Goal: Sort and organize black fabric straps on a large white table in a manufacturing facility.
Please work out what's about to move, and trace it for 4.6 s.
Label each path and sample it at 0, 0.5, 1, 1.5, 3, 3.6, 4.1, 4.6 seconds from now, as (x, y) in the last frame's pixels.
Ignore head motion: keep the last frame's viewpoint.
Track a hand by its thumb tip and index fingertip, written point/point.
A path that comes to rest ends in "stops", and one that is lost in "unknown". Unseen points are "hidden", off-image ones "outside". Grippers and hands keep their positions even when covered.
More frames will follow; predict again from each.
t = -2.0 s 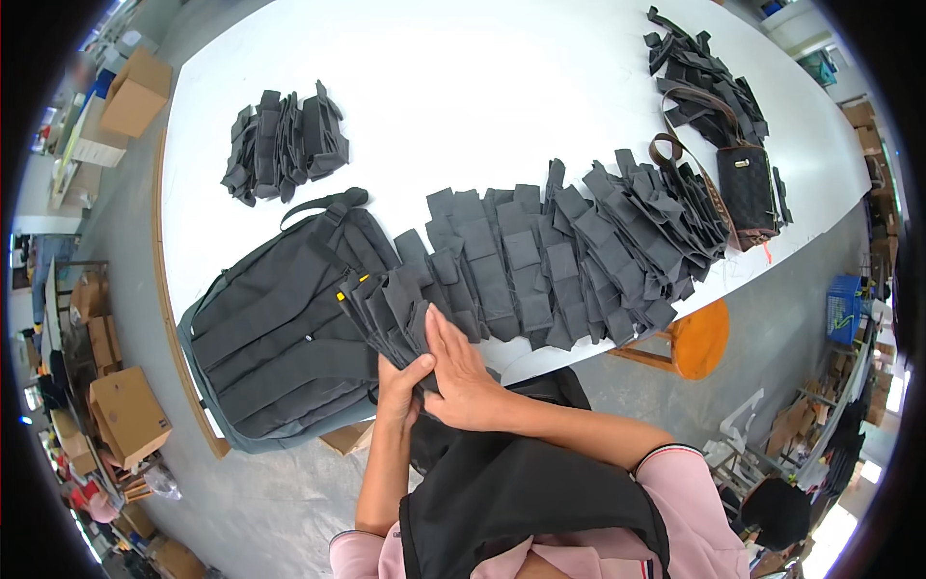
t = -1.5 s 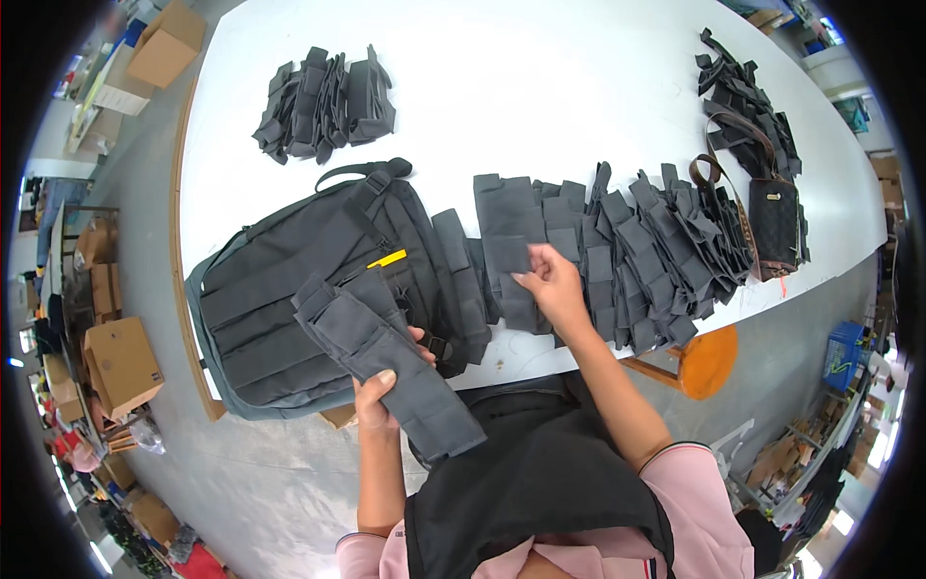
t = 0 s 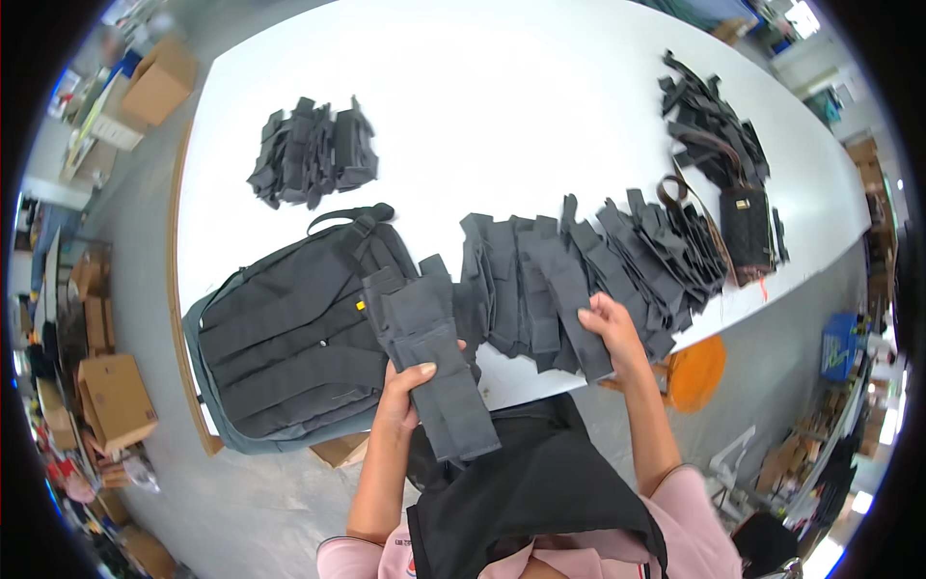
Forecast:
bundle of black fabric straps: (431, 359) (331, 218) (325, 157) (337, 154) stops
bundle of black fabric straps: hidden hidden hidden (460, 309) (408, 386) (413, 371) (424, 363) (430, 351)
small bunch of black fabric straps: (569, 301) (364, 202) (353, 147) hidden hidden hidden hidden hidden
small bunch of black fabric straps: hidden hidden hidden hidden hidden (500, 294) (505, 340) (430, 351)
left hand: (426, 370)/(445, 339) (321, 210)/(302, 192) (317, 186)/(282, 152) (456, 299)/(453, 284) (399, 379)/(426, 365) (414, 378)/(414, 336) (421, 354)/(430, 333) (446, 353)/(444, 331)
right hand: (579, 320)/(583, 316) (370, 194)/(370, 184) (359, 167)/(369, 151) (480, 295)/(486, 258) (456, 353)/(466, 317) (507, 294)/(514, 290) (508, 343)/(513, 339) (527, 311)/(548, 280)

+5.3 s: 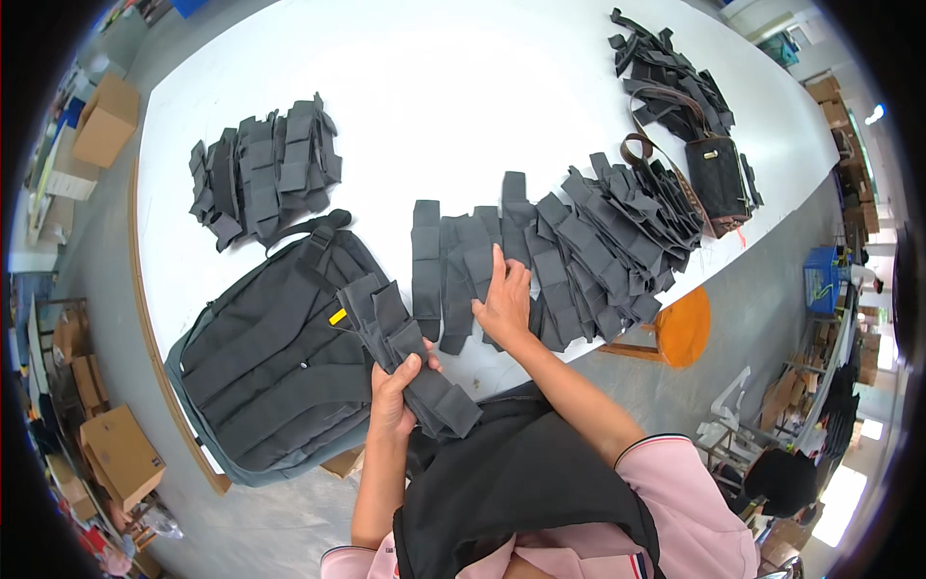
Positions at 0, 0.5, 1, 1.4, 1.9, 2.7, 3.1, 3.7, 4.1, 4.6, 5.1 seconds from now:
bundle of black fabric straps: (407, 356) (425, 350) (403, 334) (331, 369) (351, 347) (353, 377) (344, 374) (425, 324) (402, 351) (411, 339) (363, 340)
small bunch of black fabric straps: (482, 268) (532, 286) (404, 334) (336, 371) (354, 348) (356, 374) (346, 372) hidden hidden hidden hidden
small bunch of black fabric straps: (428, 268) (428, 268) (428, 268) (428, 259) (465, 275) (428, 295) (463, 331) (424, 323) (400, 351) (409, 339) (363, 341)
small bunch of black fabric straps: hidden hidden hidden hidden hidden hidden hidden (517, 250) (517, 249) (498, 273) (507, 224)
left hand: (413, 356)/(420, 343) (423, 346)/(426, 326) (439, 354)/(415, 321) (351, 379)/(360, 350) (371, 362)/(379, 335) (378, 386)/(383, 353) (363, 382)/(363, 353) (436, 354)/(417, 318) (423, 376)/(424, 337) (421, 370)/(422, 330) (372, 358)/(394, 323)
right hand: (478, 303)/(503, 250) (549, 317)/(536, 280) (434, 381)/(428, 313) (415, 298)/(419, 257) (456, 331)/(469, 276) (441, 325)/(446, 287) (473, 360)/(466, 343) (462, 394)/(456, 341) (511, 250)/(528, 221) (478, 316)/(505, 266) (515, 264)/(501, 260)

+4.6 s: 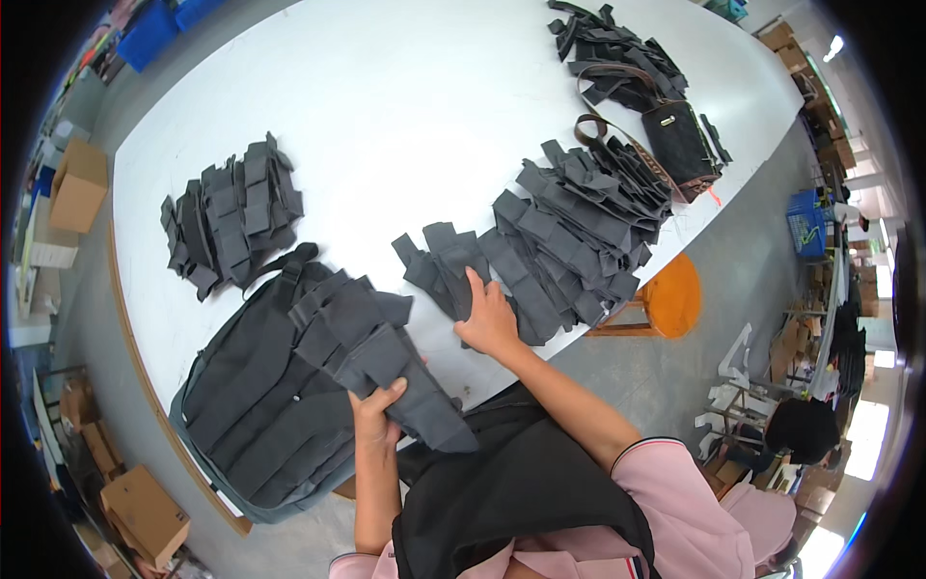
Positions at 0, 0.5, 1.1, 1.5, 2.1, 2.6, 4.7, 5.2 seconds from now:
bundle of black fabric straps: (380, 359) (336, 368) (224, 232) (232, 210) (236, 207) (234, 197) stops
bundle of black fabric straps: hidden hidden hidden hidden hidden hidden (376, 398) (400, 356)
small bunch of black fabric straps: (380, 359) (336, 368) hidden hidden hidden hidden hidden hidden
small bunch of black fabric straps: (463, 278) (458, 229) (244, 216) hidden hidden hidden hidden hidden
small bunch of black fabric straps: hidden hidden hidden hidden hidden hidden (466, 289) (493, 307)
left hand: (398, 387)/(395, 348) (349, 383)/(368, 345) (229, 224)/(184, 219) (187, 218)/(183, 222) (186, 275)/(179, 259) (191, 247)/(191, 235) (386, 395)/(376, 352) (404, 353)/(399, 325)
right hand: (453, 323)/(472, 269) (475, 267)/(462, 265) (245, 246)/(275, 200) (252, 259)/(261, 194) (258, 260)/(237, 202) (478, 305)/(481, 275) (491, 346)/(482, 298) (500, 326)/(491, 300)

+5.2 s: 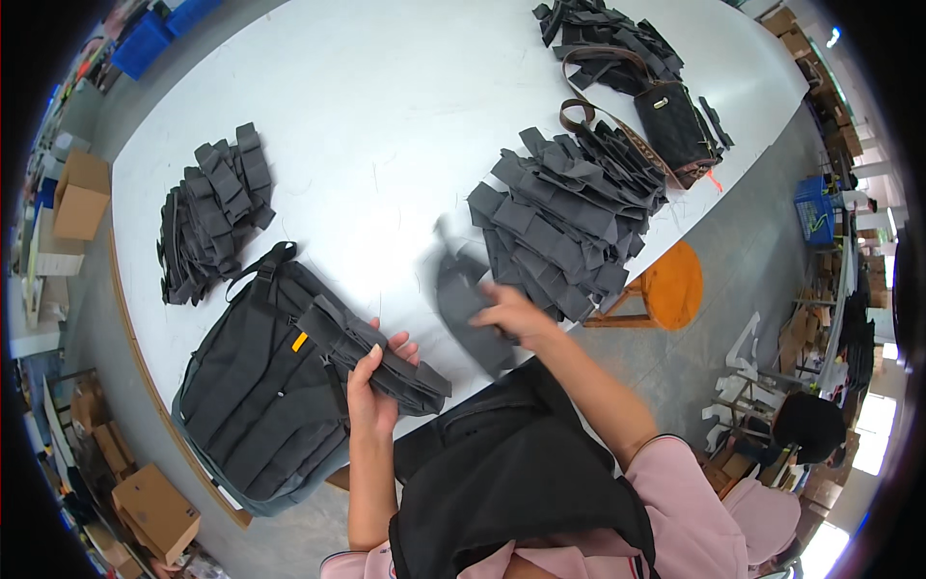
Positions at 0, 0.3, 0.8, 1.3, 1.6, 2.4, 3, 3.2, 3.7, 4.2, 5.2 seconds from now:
bundle of black fabric straps: (373, 356) (368, 372) (430, 342) (431, 336) (422, 333) (427, 337) (417, 351) (412, 356) (402, 356) (409, 334) (373, 368)
small bunch of black fabric straps: (469, 304) (454, 314) (430, 342) (431, 336) (422, 333) (427, 337) (417, 351) (412, 356) (402, 356) hidden hidden
small bunch of black fabric straps: hidden hidden hidden (527, 232) (513, 245) (546, 267) (553, 285) (580, 306) (450, 310) (411, 333) (373, 368)
small bunch of black fabric straps: hidden hidden hidden hidden hidden hidden hidden hidden hidden (534, 286) (472, 311)
left hand: (374, 354)/(374, 325) (366, 361)/(370, 340) (440, 345)/(444, 335) (444, 330)/(434, 313) (437, 333)/(425, 313) (443, 333)/(438, 327) (431, 344)/(424, 332) (423, 350)/(416, 335) (414, 354)/(411, 346) (419, 340)/(413, 321) (378, 368)/(386, 353)
right hand: (475, 324)/(468, 297) (468, 341)/(459, 319) (446, 375)/(448, 330) (504, 323)/(499, 283) (547, 278)/(538, 244) (573, 310)/(585, 277) (565, 326)/(572, 297) (588, 322)/(586, 295) (458, 351)/(460, 335) (539, 322)/(564, 274) (481, 315)/(478, 308)

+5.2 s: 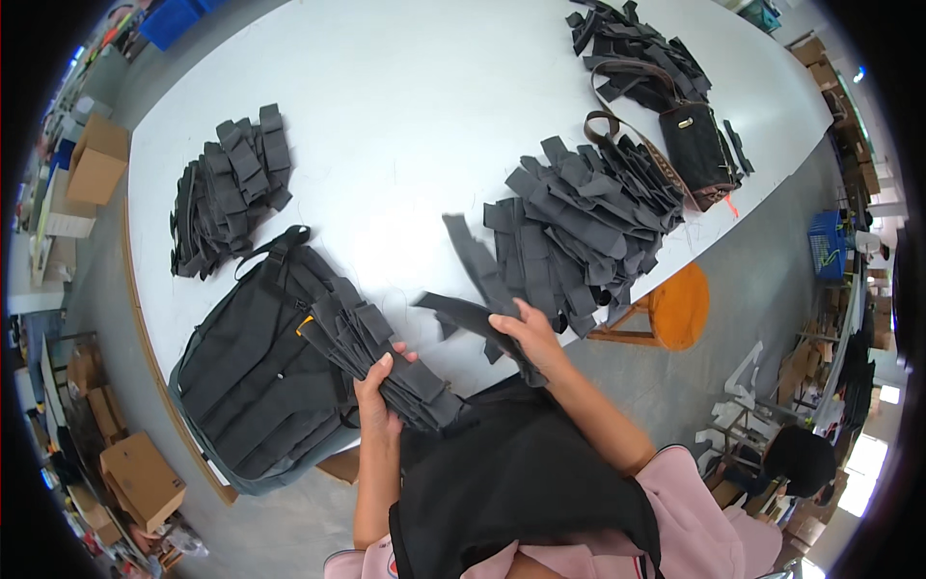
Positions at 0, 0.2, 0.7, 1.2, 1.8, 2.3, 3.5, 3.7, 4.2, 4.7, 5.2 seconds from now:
bundle of black fabric straps: (379, 358) (417, 341) (417, 339) (425, 342) (378, 346) (381, 348) (239, 179) (233, 178) (246, 168) stops
bundle of black fabric straps: hidden hidden hidden hidden hidden hidden hidden hidden (566, 209) (568, 229) (559, 224)
small bunch of black fabric straps: (485, 311) (425, 331) (419, 339) (427, 342) (378, 346) (380, 348) hidden hidden hidden hidden hidden
small bunch of black fabric straps: hidden hidden (523, 283) (505, 287) (490, 311) (458, 303) (269, 155) hidden hidden hidden hidden
left hand: (384, 358)/(393, 343) (421, 348)/(418, 330) (433, 359)/(438, 318) (442, 365)/(439, 323) (373, 374)/(397, 330) (394, 351)/(384, 330) (227, 209)/(180, 190) (203, 198)/(175, 179) (469, 255)/(466, 219) (501, 308)/(486, 268) (515, 309)/(496, 276)
right hand: (494, 317)/(491, 308) (452, 365)/(466, 317) (524, 297)/(549, 254) (490, 323)/(528, 278) (505, 341)/(482, 319) (479, 347)/(475, 322) (268, 204)/(283, 163) (319, 212)/(328, 177) (598, 289)/(601, 268) (609, 249)/(608, 229) (585, 262)/(590, 219)

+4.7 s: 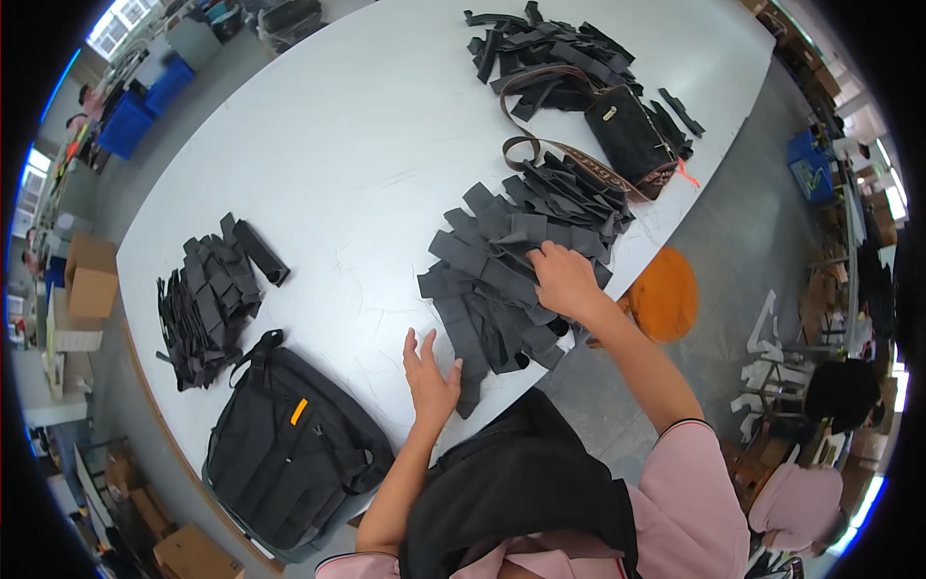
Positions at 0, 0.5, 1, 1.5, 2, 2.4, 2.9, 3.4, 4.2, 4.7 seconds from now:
bundle of black fabric straps: (506, 271) (494, 271) (499, 320) (404, 384) (414, 379) (397, 387) (428, 380) (421, 363) (407, 369) (417, 358)
left hand: (459, 365)/(434, 333) (468, 365)/(442, 340) (447, 370)/(441, 352) (409, 385)/(417, 354) (410, 376)/(426, 351) (385, 388)/(402, 362) (418, 396)/(432, 368) (446, 385)/(435, 363) (429, 369)/(433, 362) (439, 362)/(439, 355)
right hand: (546, 281)/(541, 261) (524, 303)/(517, 259) (501, 366)/(492, 337) (526, 301)/(522, 267) (520, 268)/(537, 226) (536, 278)/(530, 252) (455, 419)/(445, 395) (458, 417)/(457, 394) (489, 276)/(487, 249) (550, 282)/(560, 237)

